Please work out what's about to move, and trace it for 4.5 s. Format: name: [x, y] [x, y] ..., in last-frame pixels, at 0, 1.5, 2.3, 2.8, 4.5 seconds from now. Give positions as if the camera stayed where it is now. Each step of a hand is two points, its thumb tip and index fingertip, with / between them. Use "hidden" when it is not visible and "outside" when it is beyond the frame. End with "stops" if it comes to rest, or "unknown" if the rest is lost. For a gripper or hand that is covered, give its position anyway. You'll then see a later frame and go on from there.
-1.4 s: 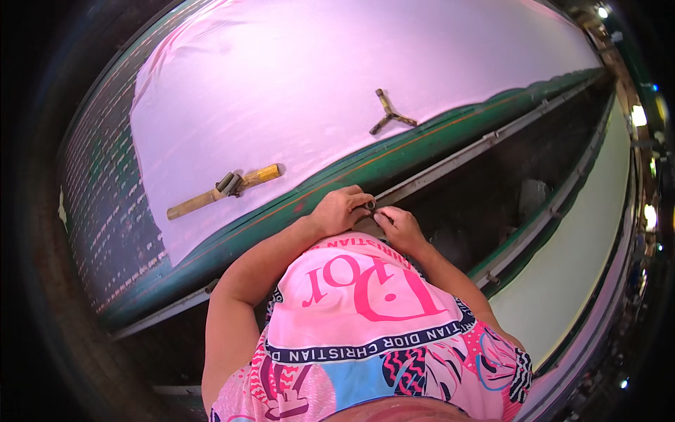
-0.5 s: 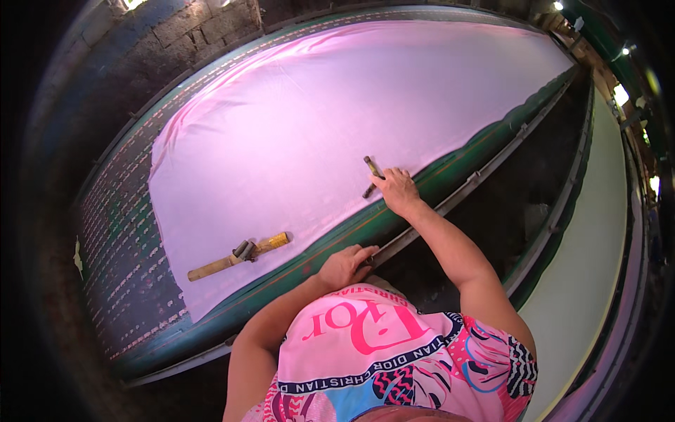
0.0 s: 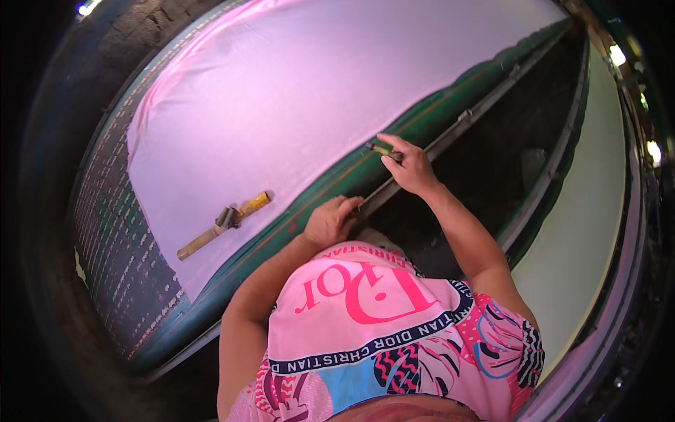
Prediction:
Y-shaped socket wrench: [394, 155] [377, 230] [358, 131] stops
wooden stick with yellow end: [225, 225] [225, 225] [225, 225] [221, 232] [250, 233]
small metal tube clamp: [358, 209] [357, 217] [312, 173] [333, 170] [373, 199]
left hand: [353, 223]/[360, 203] [353, 224]/[355, 210] [325, 173]/[312, 170] [242, 221]/[227, 208] [253, 227]/[267, 224]
right hand: [385, 158]/[380, 141] [377, 235]/[369, 234] [359, 143]/[339, 125] [335, 181]/[324, 158] [368, 204]/[368, 185]

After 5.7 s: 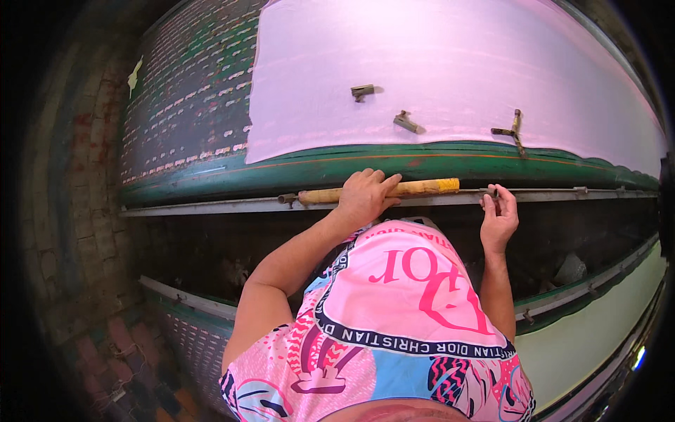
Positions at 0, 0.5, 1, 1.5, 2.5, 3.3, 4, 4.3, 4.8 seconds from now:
Y-shaped socket wrench: [515, 133] [515, 133] [515, 133] [515, 133] [512, 194] [464, 226] [470, 233] [465, 234] [465, 230]
small metal tube clamp: [491, 193] [469, 191] [460, 195] [455, 193] [452, 198] stops
left hand: [397, 203]/[399, 176] [386, 207]/[385, 187] [385, 207]/[385, 188] [442, 197]/[461, 173] [443, 196]/[454, 191] stops
right hand: [487, 196]/[494, 185] [469, 197]/[475, 184] [460, 200]/[463, 187] [459, 199]/[463, 185] [503, 192]/[508, 175] [454, 219]/[460, 211] [460, 225]/[464, 220] [457, 223]/[465, 214] [453, 214]/[449, 212]

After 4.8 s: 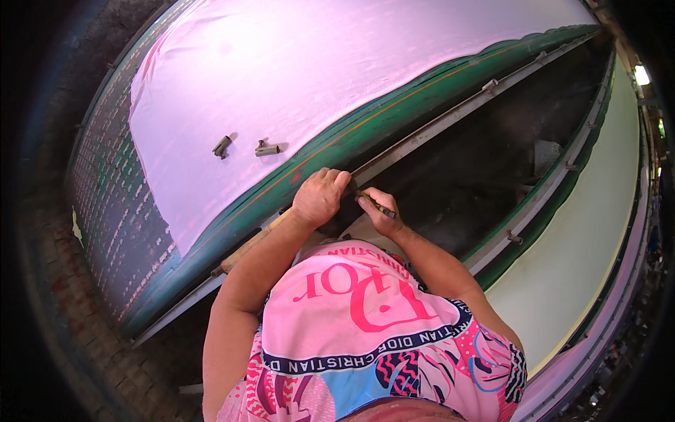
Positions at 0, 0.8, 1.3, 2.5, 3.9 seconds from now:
Y-shaped socket wrench: [378, 207] [397, 221] [374, 213] [371, 213] [378, 209]
left hand: [339, 188]/[344, 178] [340, 183]/[345, 174] [343, 182]/[346, 172] [344, 186]/[346, 172] [336, 195]/[326, 186]
right hand: [360, 197]/[358, 197] [384, 217]/[383, 216] [370, 198]/[368, 188] [365, 199]/[368, 192] [365, 206]/[365, 208]

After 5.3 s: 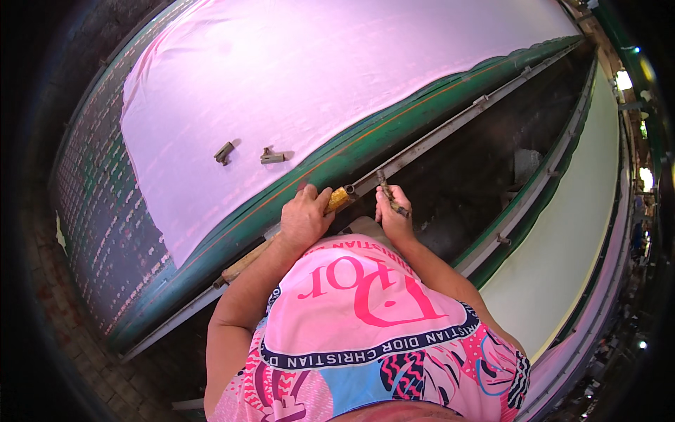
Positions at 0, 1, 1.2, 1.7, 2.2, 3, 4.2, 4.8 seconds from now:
Y-shaped socket wrench: [391, 199] [369, 214] [372, 219] [373, 216] [383, 213] [455, 166] [482, 134] [497, 117]
wooden stick with yellow end: [285, 234] [284, 229] [284, 228] [285, 230] [280, 230] [275, 205] [452, 107] [467, 106]
small metal tube clamp: [481, 101] [481, 101] [481, 101] [481, 101] [481, 101] [481, 101] [481, 101] [490, 112]
left hand: [331, 214]/[330, 190] [344, 194]/[345, 184] [344, 193]/[345, 184] [343, 195]/[346, 185] [335, 198]/[332, 182] [286, 208]/[281, 185] [467, 110]/[462, 101] [485, 113]/[475, 102]
right hand: [377, 191]/[375, 194] [364, 209]/[371, 208] [362, 209]/[370, 207] [361, 209]/[363, 213] [369, 209]/[370, 219] [444, 158]/[443, 148] [474, 130]/[474, 128] [480, 115]/[486, 100]

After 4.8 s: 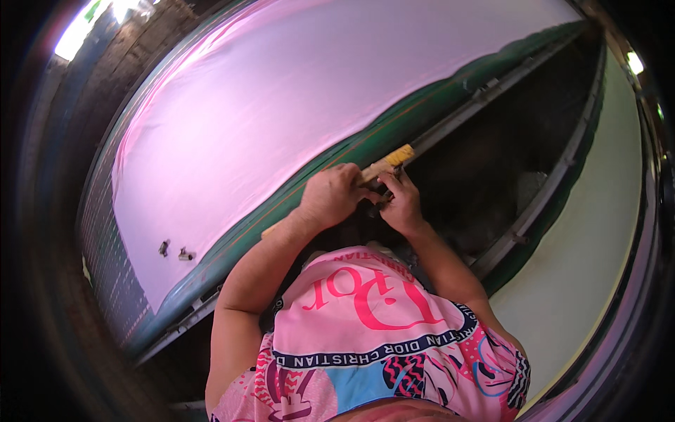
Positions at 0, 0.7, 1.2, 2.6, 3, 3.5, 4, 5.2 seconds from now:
Y-shaped socket wrench: [392, 192] [374, 201] [366, 198] [350, 199] [359, 231] stops
wooden stick with yellow end: [337, 191] [268, 252] [285, 243] [277, 243] [280, 241] [279, 241] [279, 242] [277, 247]
small metal tube clamp: [380, 188] [358, 201] [346, 196] [331, 196] [339, 203] [338, 206] [337, 208] hidden
left hand: [368, 192]/[353, 181] [301, 239]/[290, 222] [312, 234]/[301, 226] [334, 215]/[326, 180] [333, 205]/[339, 191] [334, 203]/[337, 192] [335, 207]/[338, 196] [334, 210]/[336, 198]
right hand: [366, 194]/[372, 173] [357, 206]/[357, 193] [348, 199]/[348, 186] [340, 201]/[335, 179] [351, 225]/[352, 206] [353, 223]/[351, 215] [350, 222]/[351, 215] [346, 226]/[350, 215]

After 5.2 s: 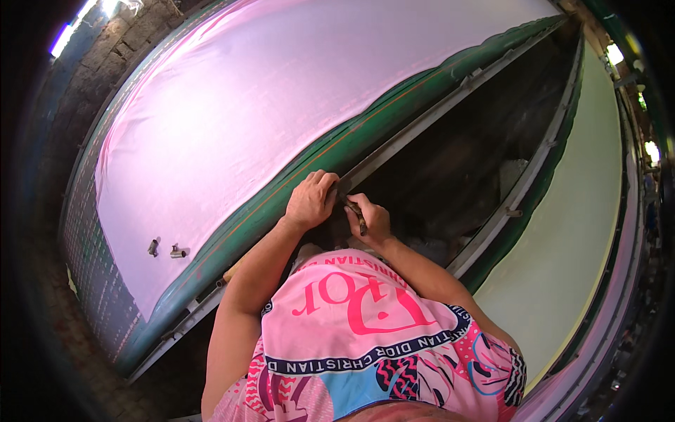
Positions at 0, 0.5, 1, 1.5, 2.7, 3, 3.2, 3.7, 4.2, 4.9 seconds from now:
Y-shaped socket wrench: [359, 215] [364, 210] [378, 213] [356, 210] [365, 203] [362, 199] [356, 200] [406, 179] [393, 174] [399, 174]
wooden stick with yellow end: [277, 233] [278, 229] [279, 229] [281, 229] [282, 230] [282, 230] [281, 230] [167, 243] [159, 252] [175, 191]
small metal tube clamp: [177, 253] [177, 253] [177, 253] [177, 253] [177, 253] [177, 253] [177, 253] [177, 253] [157, 240] hidden
left hand: [334, 193]/[336, 180] [335, 192]/[338, 179] [315, 213]/[310, 206] [316, 214]/[311, 206] [315, 215]/[309, 204] [315, 216]/[310, 203] [314, 215]/[310, 202] [176, 223]/[166, 226] [160, 247]/[156, 245] [179, 186]/[176, 184]
right hand: [346, 208]/[350, 198] [347, 205]/[348, 205] [361, 209]/[357, 196] [343, 211]/[334, 210] [353, 198]/[355, 206] [351, 196]/[353, 208] [350, 194]/[349, 205] [396, 173]/[386, 179] [379, 171]/[373, 176] [385, 173]/[382, 174]

